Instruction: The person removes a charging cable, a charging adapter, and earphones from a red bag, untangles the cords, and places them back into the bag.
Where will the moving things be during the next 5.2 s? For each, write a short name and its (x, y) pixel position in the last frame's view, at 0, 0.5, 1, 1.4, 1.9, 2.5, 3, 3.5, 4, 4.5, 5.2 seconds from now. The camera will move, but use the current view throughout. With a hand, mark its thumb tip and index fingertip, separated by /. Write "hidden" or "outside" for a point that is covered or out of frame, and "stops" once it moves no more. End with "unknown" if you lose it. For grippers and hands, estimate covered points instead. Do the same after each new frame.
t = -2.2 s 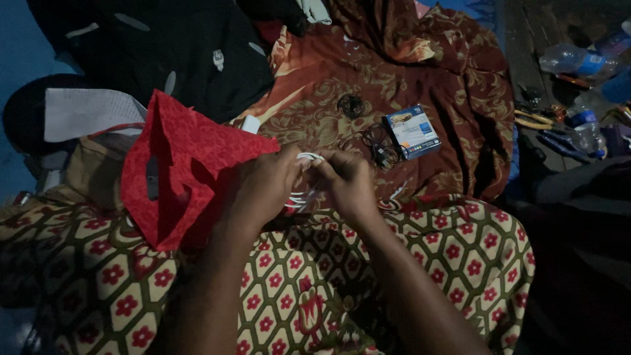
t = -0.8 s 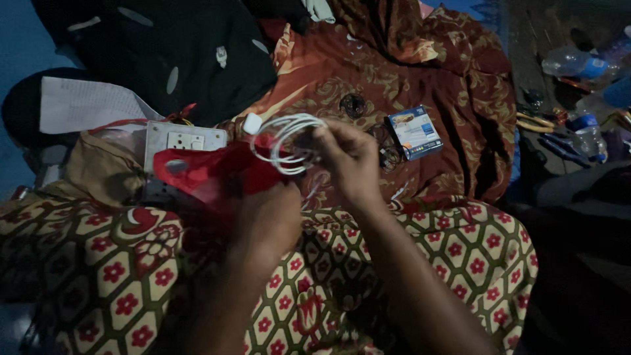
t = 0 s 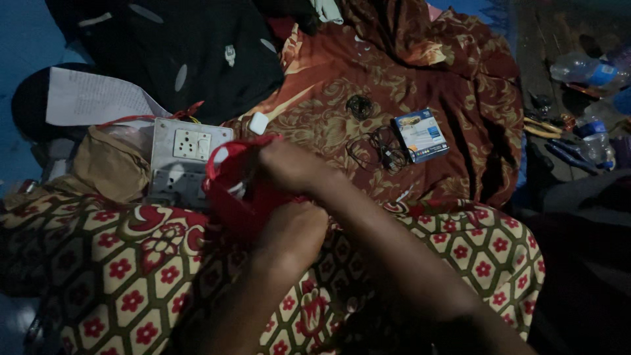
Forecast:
red fabric bag: (242, 192) (249, 166) (261, 189) (276, 177) (224, 163) (231, 170) (202, 166) stops
black USB cable: (362, 151) (362, 151) (362, 151) (362, 151) (362, 151) (362, 151) (354, 149) (331, 132) (334, 133) (338, 138) (335, 149)
left hand: (308, 230)/(310, 232) (272, 212)/(287, 206) (219, 162)/(197, 132) (222, 146)/(213, 162) (148, 130)/(146, 143) (200, 120)/(150, 98) (337, 162)/(324, 136) (304, 138)/(304, 131) (306, 140)/(311, 144) (324, 159)/(313, 138) (334, 169)/(323, 120)
right hand: (266, 170)/(262, 171) (269, 197)/(255, 180) (293, 161)/(294, 143) (310, 132)/(313, 116) (279, 182)/(275, 162) (298, 177)/(296, 172) (338, 172)/(356, 152) (358, 130)/(356, 131) (376, 124)/(373, 124) (365, 123)/(360, 125) (379, 124)/(381, 111)

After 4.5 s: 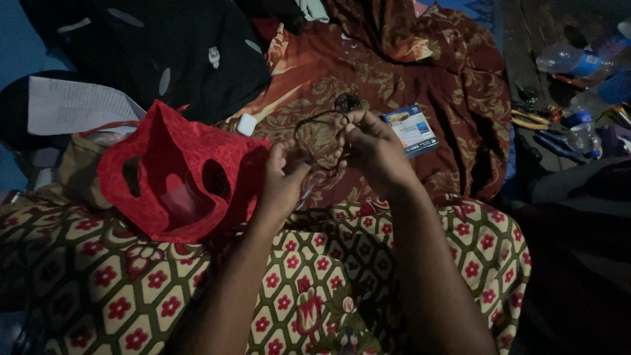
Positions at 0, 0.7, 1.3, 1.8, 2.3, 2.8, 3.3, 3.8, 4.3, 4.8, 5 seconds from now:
black USB cable: (319, 140) (315, 152) (318, 156) (327, 161) (327, 159) (294, 155) (311, 182) (310, 171) (299, 154) (283, 164) (303, 175)
left hand: (309, 160)/(298, 140) (318, 171)/(305, 121) (308, 164)/(296, 133) (319, 170)/(326, 168) (309, 169)/(321, 180) (303, 159)/(307, 144) (314, 164)/(307, 194) (294, 148)/(310, 157) (277, 137)/(288, 152) (266, 130)/(279, 117) (297, 146)/(300, 158)
right hand: (347, 124)/(342, 126) (361, 124)/(362, 111) (342, 134)/(340, 130) (348, 151)/(346, 137) (346, 132)/(336, 136) (319, 190)/(314, 178) (321, 165)/(307, 170) (328, 143)/(319, 146) (321, 151)/(309, 147) (308, 200)/(285, 178) (323, 188)/(315, 178)

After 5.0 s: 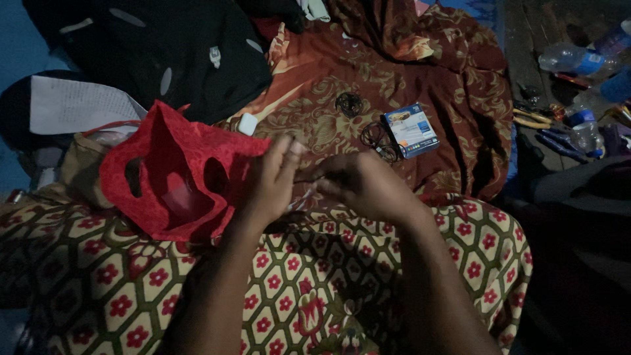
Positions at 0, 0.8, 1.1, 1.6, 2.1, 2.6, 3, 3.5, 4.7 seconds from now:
black USB cable: (302, 174) (276, 145) (280, 147) (278, 142) (274, 149) (282, 152) (299, 153) (302, 158) (205, 171)
left hand: (297, 145)/(300, 157) (250, 130)/(268, 141) (259, 135)/(275, 147) (244, 132)/(263, 152) (235, 129)/(260, 146) (252, 129)/(269, 148) (278, 134)/(289, 151) (292, 141)/(293, 160) (138, 168)/(129, 164)
right hand: (323, 187)/(315, 177) (308, 158)/(287, 154) (308, 164)/(286, 152) (297, 166)/(288, 168) (298, 177)/(300, 187) (305, 178)/(302, 171) (301, 154)/(289, 151) (319, 147)/(304, 151) (223, 173)/(217, 165)

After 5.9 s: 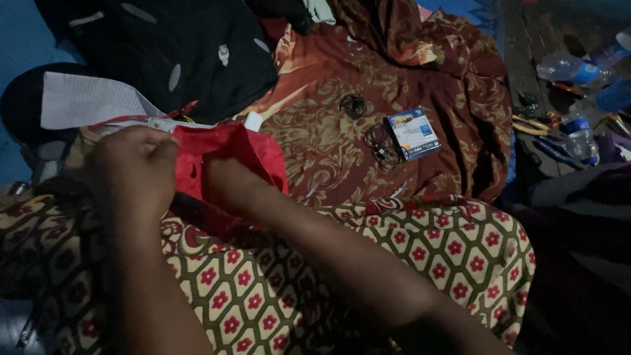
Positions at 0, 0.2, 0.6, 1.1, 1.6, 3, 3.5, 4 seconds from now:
red fabric bag: (222, 173) (208, 171) (210, 175) (219, 168) (196, 170) stops
thin black cable: (383, 148) (383, 148) (383, 148) (383, 148) (375, 144) (342, 154) (335, 143) (342, 135)
left hand: (171, 143)/(170, 140) (142, 146)/(138, 143) (168, 148)/(142, 157) (182, 145)/(146, 79) (296, 143)/(296, 116) (343, 167)/(336, 148) (290, 133)/(295, 135) (291, 133)/(291, 140)
right hand: (210, 200)/(212, 188) (229, 184)/(227, 174) (240, 191)/(243, 177) (201, 236)/(185, 185) (347, 163)/(349, 149) (359, 143)/(355, 140) (391, 122)/(391, 116) (474, 99)/(454, 112)

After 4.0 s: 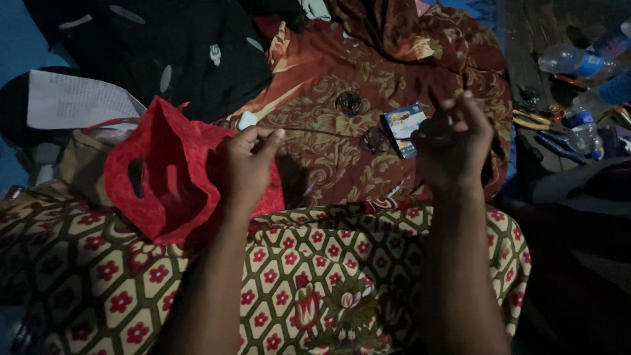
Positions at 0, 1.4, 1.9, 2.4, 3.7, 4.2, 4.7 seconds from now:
thin black cable: (330, 134) (317, 164) (311, 134) (298, 156) (306, 155) (279, 151) (260, 138)
left hand: (279, 133)/(280, 140) (313, 159)/(308, 171) (300, 145)/(312, 163) (292, 143)/(300, 140) (293, 139)/(306, 152) (262, 130)/(272, 136) (262, 130)/(270, 131)
right hand: (465, 94)/(445, 108) (323, 163)/(323, 161) (332, 137)/(326, 136) (307, 163)/(309, 155) (323, 145)/(314, 144) (306, 180)/(305, 181) (305, 194)/(306, 160)

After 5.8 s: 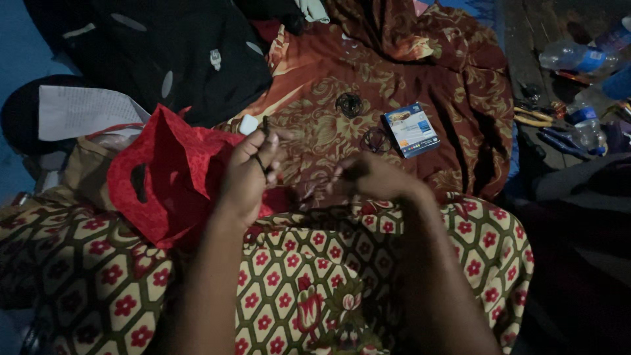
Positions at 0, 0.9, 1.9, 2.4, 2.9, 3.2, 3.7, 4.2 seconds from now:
thin black cable: (266, 153) (291, 156) (318, 155) (312, 167) (313, 162) (300, 159) (305, 161) (311, 163)
left hand: (274, 136)/(291, 140) (298, 155)/(298, 148) (301, 155)/(303, 156) (314, 179)/(320, 150) (302, 149)/(309, 157) (282, 138)/(296, 146) (323, 170)/(311, 162) (307, 150)/(317, 167)
right hand: (338, 189)/(333, 190) (301, 172)/(302, 143) (338, 145)/(332, 146) (320, 166)/(316, 168) (318, 153)/(318, 149) (307, 176)/(308, 175) (313, 193)/(313, 186) (324, 164)/(320, 161)

